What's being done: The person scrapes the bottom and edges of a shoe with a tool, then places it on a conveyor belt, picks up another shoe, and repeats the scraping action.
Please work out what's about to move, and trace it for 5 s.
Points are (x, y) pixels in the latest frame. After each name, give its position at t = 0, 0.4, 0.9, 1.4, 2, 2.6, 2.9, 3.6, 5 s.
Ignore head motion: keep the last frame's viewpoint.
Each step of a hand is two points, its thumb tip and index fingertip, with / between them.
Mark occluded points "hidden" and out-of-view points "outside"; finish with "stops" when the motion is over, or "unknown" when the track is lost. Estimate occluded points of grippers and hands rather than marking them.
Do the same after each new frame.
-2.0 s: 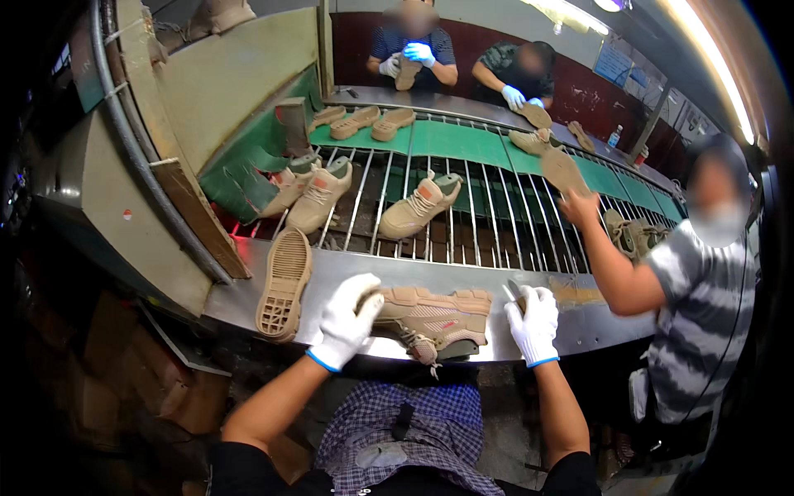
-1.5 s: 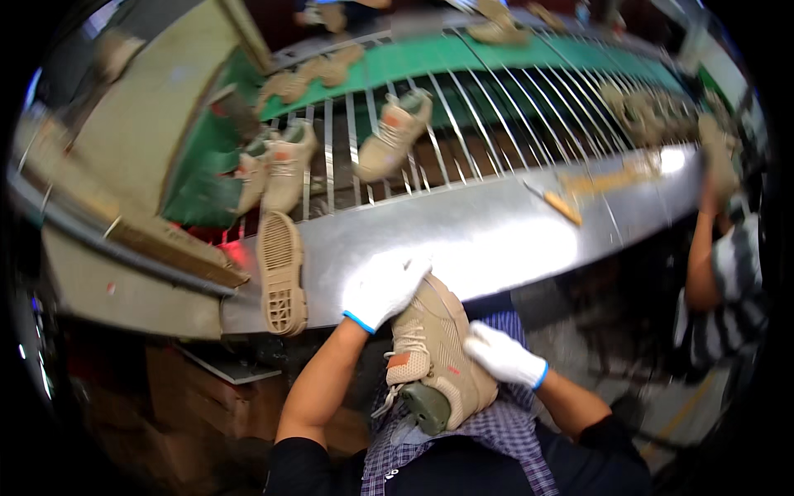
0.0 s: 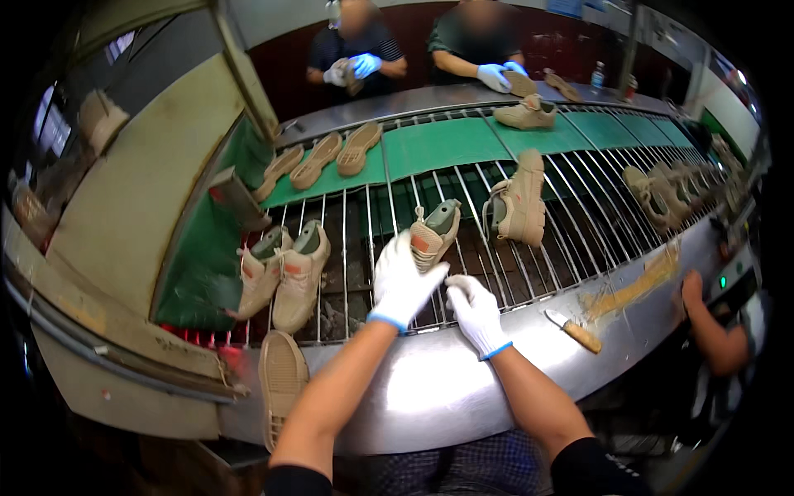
beige laced sneaker upper on a green last: (431, 238) (452, 240) (450, 248) (447, 234) (436, 358) (499, 426) (504, 451) (504, 434) (486, 492)
tan rubber sole: (283, 384) (283, 384) (283, 384) (283, 384) (283, 384) (283, 384) (300, 385) (366, 450) (486, 454)
left hand: (445, 267)/(415, 239) (447, 224)/(434, 237) (443, 227)/(415, 223) (434, 215)/(417, 225) (411, 300)/(412, 312) (376, 367)/(358, 323) (301, 321)/(271, 308) (342, 395)/(356, 380) outside/(486, 447)
right hand: (456, 291)/(454, 283) (471, 280)/(464, 275) (471, 271)/(459, 274) (461, 277)/(455, 272) (444, 285)/(426, 299) (513, 423)/(488, 434) (518, 448)/(510, 442) (529, 421)/(493, 428) (510, 477)/(476, 472)

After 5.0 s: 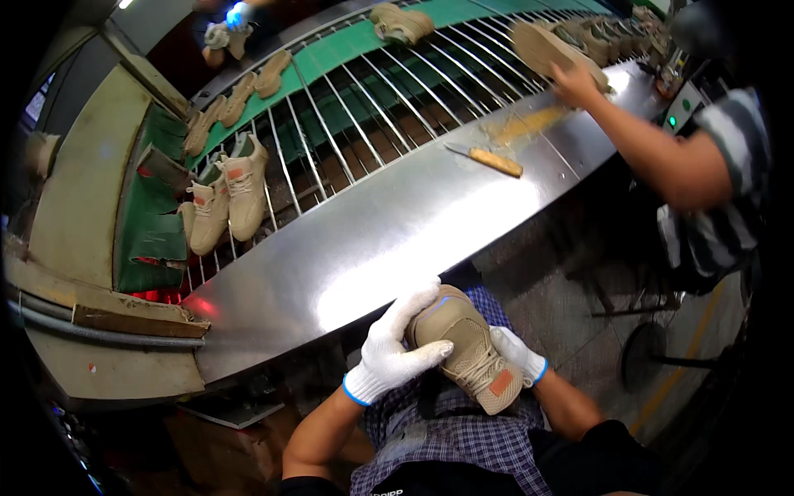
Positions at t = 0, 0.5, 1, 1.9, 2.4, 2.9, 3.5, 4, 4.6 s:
beige laced sneaker upper on a green last: (465, 350) (420, 385) (453, 373) (456, 380) (443, 361) (422, 331) (432, 372) (432, 370) (437, 381)
tan rubber sole: (437, 298) (428, 303) (419, 309) (437, 327) (406, 311) (393, 283) (435, 310) (413, 298) (463, 317)
left hand: (451, 353)/(429, 286) (420, 354)/(416, 302) (431, 335)/(407, 316) (426, 358)/(432, 301) (418, 332)/(423, 299) (370, 286)/(382, 281) (388, 289)/(406, 287) (394, 275)/(407, 278) (418, 286)/(420, 288)
right hand: (489, 329)/(456, 337) (465, 324)/(456, 297) (448, 348)/(426, 282) (480, 337)/(461, 283) (438, 330)/(414, 258) (435, 283)/(411, 280) (457, 334)/(460, 288) (430, 295)/(436, 290) (453, 305)/(442, 274)

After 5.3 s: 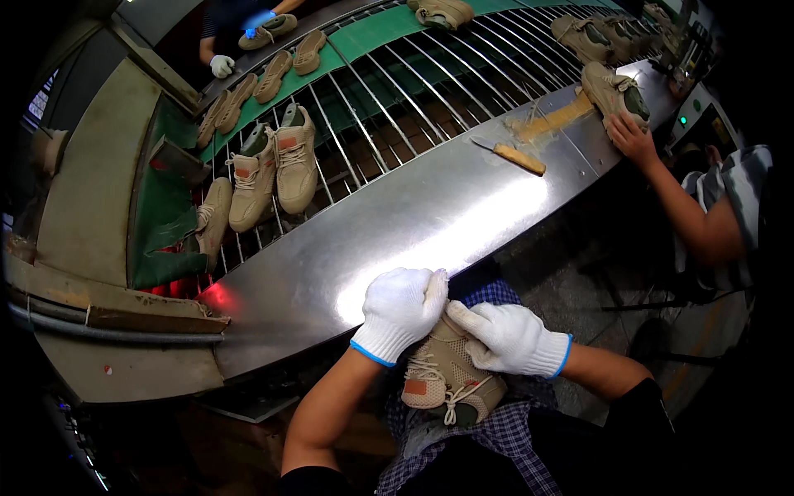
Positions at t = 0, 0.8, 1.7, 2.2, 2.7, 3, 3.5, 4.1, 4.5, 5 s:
beige laced sneaker upper on a green last: (449, 372) (435, 359) (426, 379) (422, 386) (420, 390) (409, 380) (434, 361) (391, 339) (419, 340) (403, 334)
tan rubber sole: (457, 310) (466, 337) (425, 319) (414, 326) (397, 323) (388, 322) (413, 282) (433, 364) (429, 369) (431, 385)
knife with wooden handle: (511, 156) (511, 156) (472, 350) (463, 327) (376, 281) (424, 310) (485, 191) stops
left hand: (444, 274)/(429, 293) (384, 281)/(395, 271) (417, 361)/(418, 302) (409, 370)/(416, 310) (402, 367)/(404, 311) (391, 358)/(391, 312) (390, 327)/(385, 282) (313, 298)/(353, 295) (406, 292)/(424, 310) (436, 404)/(405, 369)
right hand: (471, 344)/(452, 302) (420, 319)/(421, 262) (483, 369)/(476, 351) (482, 332)/(465, 337) (375, 334)/(378, 281) (420, 342)/(422, 296) (417, 318)/(419, 263) (447, 386)/(435, 313) (440, 401)/(429, 326) (437, 398)/(432, 359)

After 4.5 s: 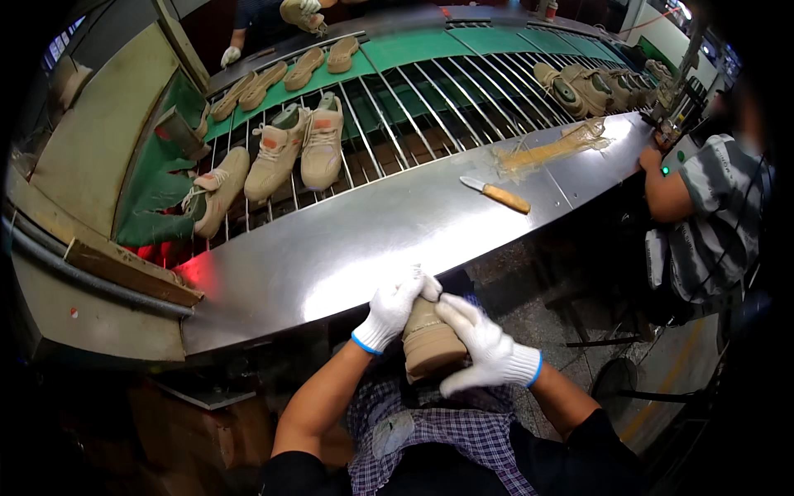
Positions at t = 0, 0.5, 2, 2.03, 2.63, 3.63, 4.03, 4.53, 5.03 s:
beige laced sneaker upper on a green last: (428, 325) (414, 317) (365, 256) (367, 260) (372, 232) (362, 240) (361, 243) (350, 244) (354, 241)
tan rubber sole: (435, 355) (439, 368) (358, 225) (361, 231) (363, 191) (361, 184) (367, 195) (354, 213) (353, 211)
knife with wooden handle: (498, 195) (498, 195) (478, 187) (482, 189) (375, 201) (371, 199) (367, 208) (366, 228) (329, 268)
left hand: (419, 277)/(433, 298) (441, 391)/(414, 351) (334, 281)/(301, 278) (346, 289)/(309, 288) (376, 268)/(323, 220) (367, 237)/(336, 205) (357, 247)/(332, 209) (337, 280)/(302, 216) (334, 289)/(295, 237)
right hand: (443, 388)/(441, 309) (441, 385)/(444, 340) (483, 198)/(476, 174) (495, 200)/(488, 178) (401, 205)/(408, 194) (379, 217)/(399, 206) (381, 228)/(386, 218) (373, 242)/(397, 234) (344, 281)/(368, 271)

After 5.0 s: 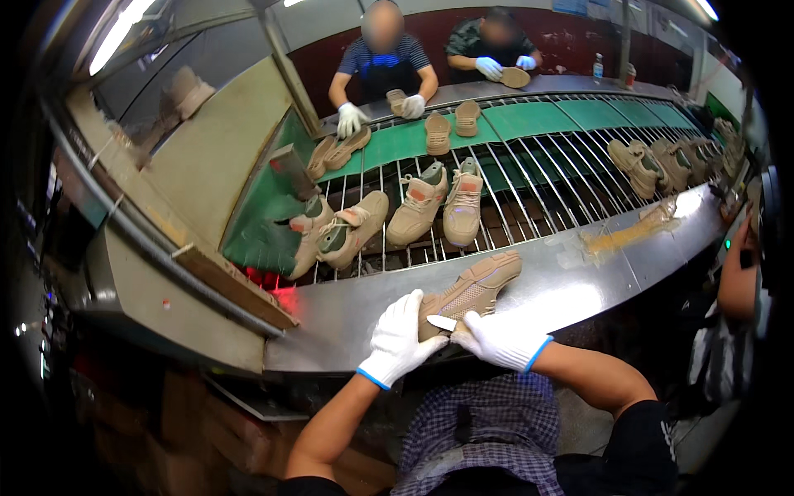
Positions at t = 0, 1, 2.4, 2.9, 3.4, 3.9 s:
beige laced sneaker upper on a green last: (469, 304) (464, 304) (442, 329) (441, 336) (446, 327) (446, 326)
tan rubber sole: (471, 278) (471, 271) (440, 303) (446, 304) (442, 296) (445, 290)
knife with wooden handle: (453, 326) (482, 302) (489, 305) (491, 330) (376, 430) (478, 314)
left hand: (442, 343)/(416, 293) (469, 313)/(439, 269) (411, 328)/(402, 302) (416, 319)/(421, 302) (413, 316)/(414, 299) (453, 321)/(441, 277)
right hand: (459, 338)/(479, 331) (489, 316)/(505, 306) (485, 323)/(492, 308) (487, 342)/(494, 330) (399, 432)/(407, 419) (470, 325)/(474, 328)

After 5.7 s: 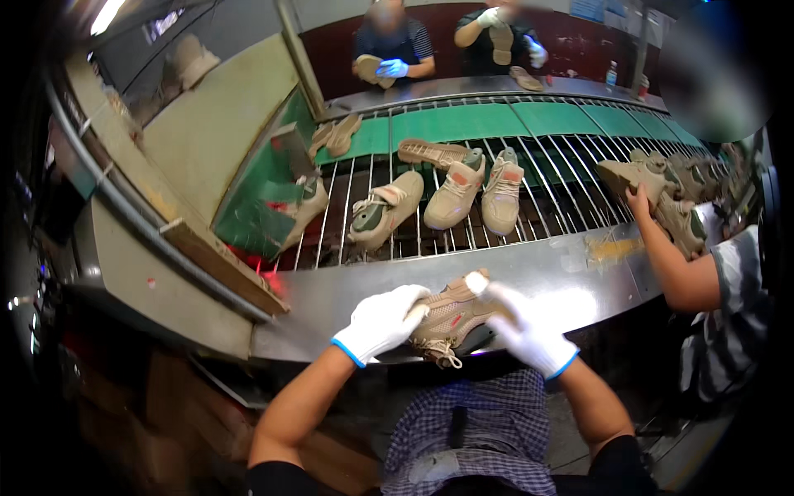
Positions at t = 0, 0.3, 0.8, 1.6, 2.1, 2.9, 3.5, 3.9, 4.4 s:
beige laced sneaker upper on a green last: (452, 322) (455, 331) (443, 294) (418, 346) (463, 346) (599, 187) (567, 157) stops
tan rubber sole: (447, 293) (451, 300) (398, 275) (399, 333) (435, 343) (572, 190) hidden hidden hidden
knife with wooden handle: (486, 293) (513, 291) (551, 289) (551, 289) (551, 289) (551, 289) (551, 289) hidden hidden
tan rubber sole: (432, 153) (432, 153) (432, 153) (432, 153) (432, 153) (432, 153) (425, 147) (431, 147) (406, 236)
left hand: (424, 310)/(424, 294) (418, 328)/(417, 303) (396, 302)/(376, 243) (381, 369)/(377, 339) (443, 372)/(423, 345) (489, 268)/(481, 238) (448, 250)/(443, 237) (448, 254)/(445, 243) (412, 249)/(425, 240)
right hand: (488, 323)/(487, 286) (522, 301)/(536, 278) (445, 318)/(474, 270) (414, 409)/(393, 399) (485, 397)/(494, 362) (615, 222)/(596, 212) (449, 169)/(445, 150) (441, 155)/(442, 153) (435, 244)/(417, 232)

